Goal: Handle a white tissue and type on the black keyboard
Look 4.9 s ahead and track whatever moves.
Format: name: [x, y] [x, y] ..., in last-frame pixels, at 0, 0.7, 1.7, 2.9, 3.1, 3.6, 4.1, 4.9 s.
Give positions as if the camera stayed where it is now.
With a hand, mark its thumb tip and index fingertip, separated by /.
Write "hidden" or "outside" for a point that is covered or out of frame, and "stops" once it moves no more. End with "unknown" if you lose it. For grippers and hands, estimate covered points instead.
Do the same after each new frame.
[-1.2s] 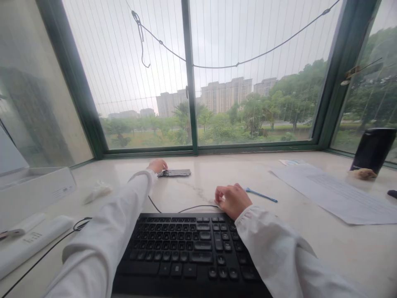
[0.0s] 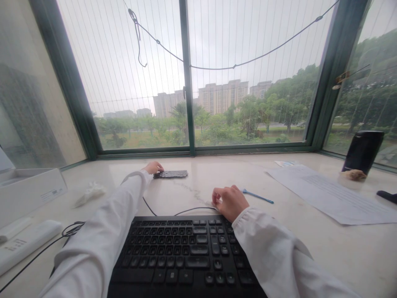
white tissue: [220, 200] [220, 199] [212, 192] [210, 201] [211, 201] [211, 193] [210, 195] [213, 199]
small black keycap: [159, 173] [161, 167] [211, 181] hidden hidden [210, 183] [211, 185] [212, 189]
left hand: [165, 171]/[163, 171] [165, 167]/[160, 168] [214, 183]/[211, 181] [209, 192]/[212, 186] [209, 193]/[210, 185] [210, 186]/[212, 181] [208, 190]/[211, 181] [211, 189]/[211, 185]
right hand: [216, 201]/[214, 204] [215, 199]/[213, 200] [214, 178]/[210, 176] [207, 190]/[207, 183] [206, 192]/[206, 183] [210, 185]/[207, 181] [209, 188]/[211, 180] [211, 192]/[221, 187]

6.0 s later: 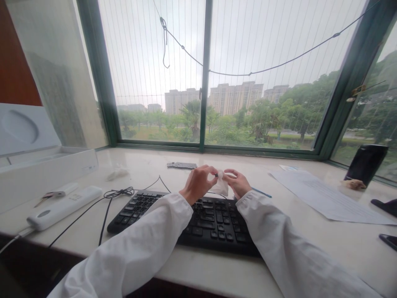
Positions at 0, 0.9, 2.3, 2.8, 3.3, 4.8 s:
white tissue: [220, 185] [227, 178] [223, 181] stops
small black keycap: [216, 176] [200, 173] [159, 197] [159, 197] [159, 197] hidden
left hand: [217, 177]/[218, 175] [200, 175]/[200, 173] [159, 197]/[161, 193] [157, 198]/[160, 193] [157, 192]/[159, 196] [160, 197]/[161, 188]
right hand: [220, 174]/[224, 172] [223, 179]/[223, 178] [221, 182]/[220, 181] stops

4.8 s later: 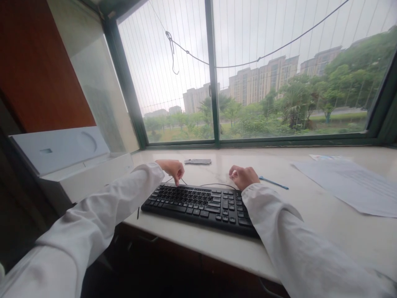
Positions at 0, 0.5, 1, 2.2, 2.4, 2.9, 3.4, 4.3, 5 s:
left hand: [178, 188]/[179, 181] [171, 186]/[170, 177] [164, 185]/[163, 176] [175, 185]/[172, 177] [177, 185]/[174, 177] [187, 159]/[186, 158] [189, 158]/[189, 159] [190, 159]/[189, 159] [193, 158]/[195, 160]

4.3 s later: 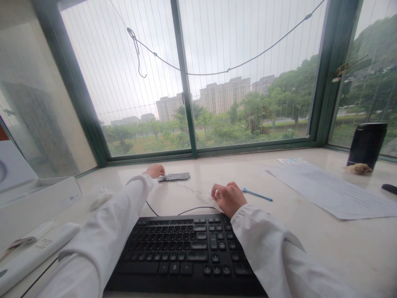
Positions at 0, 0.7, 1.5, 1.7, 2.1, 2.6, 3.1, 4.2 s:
white tissue: [217, 194] [217, 193] [218, 193] [217, 193] [220, 190] [214, 185] [212, 197] [214, 194]
small black keycap: hidden [168, 176] [167, 168] [166, 164] [182, 158] [206, 179] [207, 188] [205, 185]
left hand: [164, 175]/[164, 175] [168, 174]/[170, 175] [171, 168]/[168, 169] [169, 164]/[167, 166] [183, 157]/[186, 158] [207, 182]/[208, 179] [207, 190]/[207, 188] [205, 188]/[204, 182]
right hand: [217, 195]/[214, 197] [217, 195]/[214, 197] [217, 195]/[214, 197] [216, 195]/[214, 197] [214, 191]/[215, 192] [215, 176]/[215, 174] [205, 186]/[205, 180] [207, 183]/[213, 178]

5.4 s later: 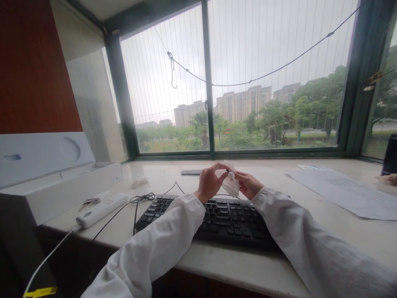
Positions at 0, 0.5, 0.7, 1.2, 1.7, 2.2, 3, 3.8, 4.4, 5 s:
small black keycap: [228, 171] [227, 172] [227, 171] [227, 173] [227, 173] [228, 173] [206, 179] [181, 199] [180, 199] hidden
left hand: [228, 171]/[228, 168] [230, 173]/[228, 170] [228, 173]/[228, 168] [225, 173]/[230, 170] [229, 173]/[228, 167] [227, 175]/[228, 171] [207, 181]/[209, 179] [181, 200]/[182, 197] [179, 199]/[183, 199] [181, 195]/[182, 193]
right hand: [228, 172]/[227, 171] [228, 171]/[227, 172] [230, 170]/[228, 171] [227, 173]/[227, 173] [227, 173]/[227, 172] [229, 173]/[230, 175] [230, 177]/[232, 178] [230, 179]/[231, 181] stops

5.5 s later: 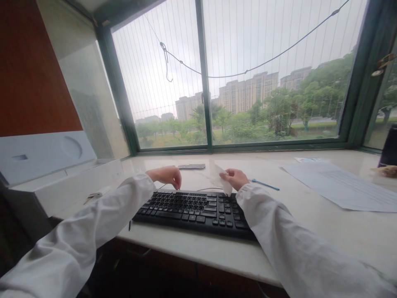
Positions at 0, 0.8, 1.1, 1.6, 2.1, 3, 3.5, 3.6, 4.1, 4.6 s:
white tissue: [220, 177] [224, 180] [225, 181] [224, 182] [225, 182] [222, 173] [221, 182] [221, 183] [215, 185] [224, 186]
small black keycap: hidden hidden hidden [188, 164] [188, 161] [213, 163] hidden hidden hidden hidden
left hand: [178, 189]/[180, 188] [180, 163]/[184, 164] [189, 162]/[189, 164] [194, 163]/[190, 164] [195, 161]/[191, 162] [213, 163]/[215, 163] [216, 175]/[218, 171] [214, 174]/[217, 171] [210, 169]/[210, 165] [215, 174]/[215, 167]
right hand: [220, 175]/[222, 176] [225, 174]/[226, 178] [225, 175]/[226, 178] [224, 175]/[226, 178] [224, 175]/[226, 179] [223, 165]/[222, 165] [217, 169]/[216, 171] [217, 168]/[216, 171] [212, 171]/[213, 169] [216, 172]/[217, 172]

